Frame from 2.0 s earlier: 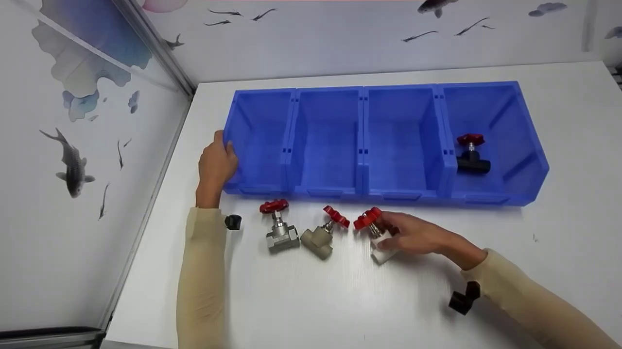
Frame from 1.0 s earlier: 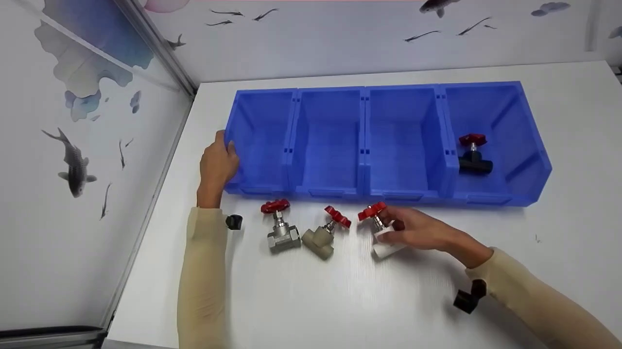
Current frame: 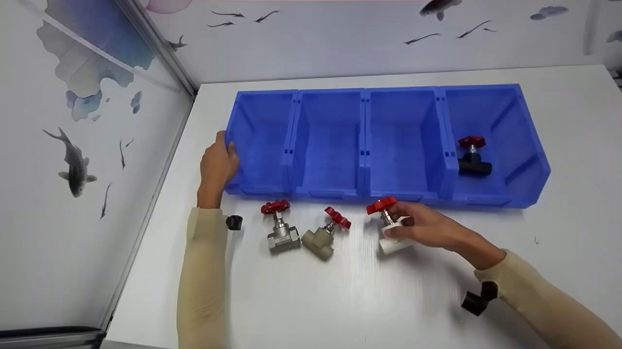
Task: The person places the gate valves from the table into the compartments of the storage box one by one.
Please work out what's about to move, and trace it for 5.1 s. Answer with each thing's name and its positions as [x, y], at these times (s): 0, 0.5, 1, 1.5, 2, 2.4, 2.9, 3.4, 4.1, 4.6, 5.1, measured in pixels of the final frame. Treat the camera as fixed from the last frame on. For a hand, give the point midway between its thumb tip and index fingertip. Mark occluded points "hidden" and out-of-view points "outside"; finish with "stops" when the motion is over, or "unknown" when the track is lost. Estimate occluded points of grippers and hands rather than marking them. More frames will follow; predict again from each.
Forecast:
white gate valve with red handwheel: [392, 227] [392, 225] [393, 223] [394, 222] [395, 217] [397, 210] [399, 202] [400, 199] [403, 187] [403, 178] [404, 172]
right hand: [386, 228] [388, 227] [390, 226] [390, 225] [392, 219] [394, 211] [397, 204] [396, 199] [399, 187] [399, 177] [401, 170]

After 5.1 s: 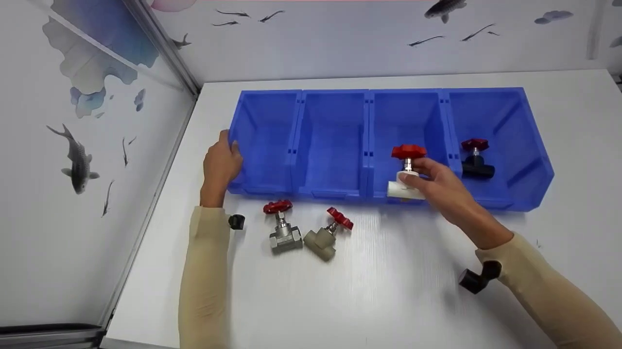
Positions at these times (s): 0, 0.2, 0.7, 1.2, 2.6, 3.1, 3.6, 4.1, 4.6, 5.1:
white gate valve with red handwheel: [407, 174] [407, 171] [405, 167] [406, 164] [402, 157] [403, 155] [402, 153] stops
right hand: [404, 172] [403, 170] [402, 165] [403, 163] [401, 154] [400, 153] stops

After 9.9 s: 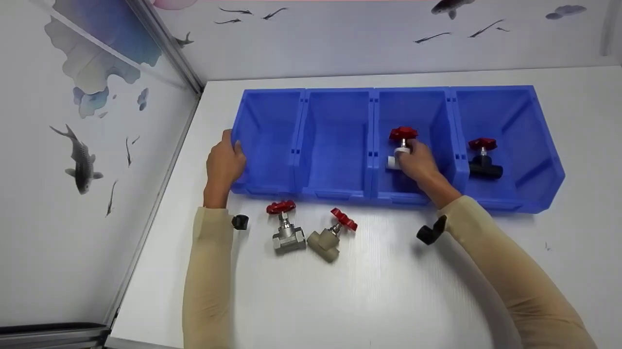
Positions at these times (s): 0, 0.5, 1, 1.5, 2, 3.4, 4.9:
right hand: [406, 149] [403, 149] [409, 146] [406, 152] [424, 148] [459, 144] [458, 151]

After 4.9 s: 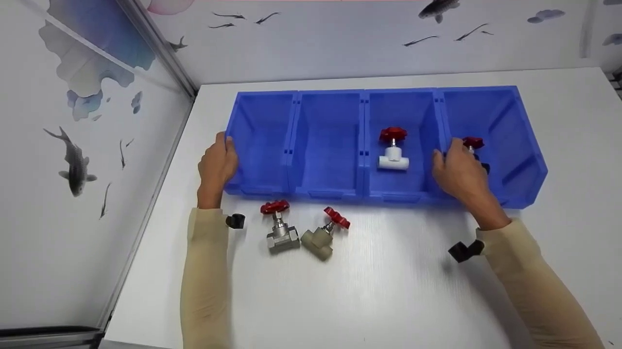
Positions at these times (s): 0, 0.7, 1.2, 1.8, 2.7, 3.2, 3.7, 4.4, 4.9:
left hand: [234, 138] [231, 142] [229, 154] [242, 166] [292, 191] [312, 203] [323, 216] [333, 229] [336, 236]

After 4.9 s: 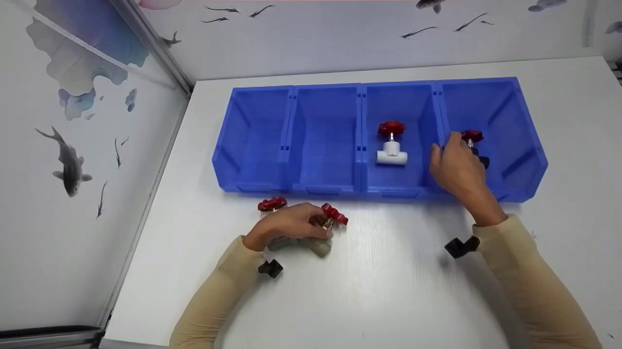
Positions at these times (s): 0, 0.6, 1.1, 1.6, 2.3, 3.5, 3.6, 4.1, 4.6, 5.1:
beige gate valve with red handwheel: [323, 231] [324, 230] [324, 226] [324, 221] [324, 214] [324, 201] [324, 198] [323, 184] [322, 173] [322, 163]
left hand: [334, 233] [332, 233] [336, 228] [336, 223] [336, 215] [335, 203] [336, 200] [335, 183] [335, 170] [336, 161]

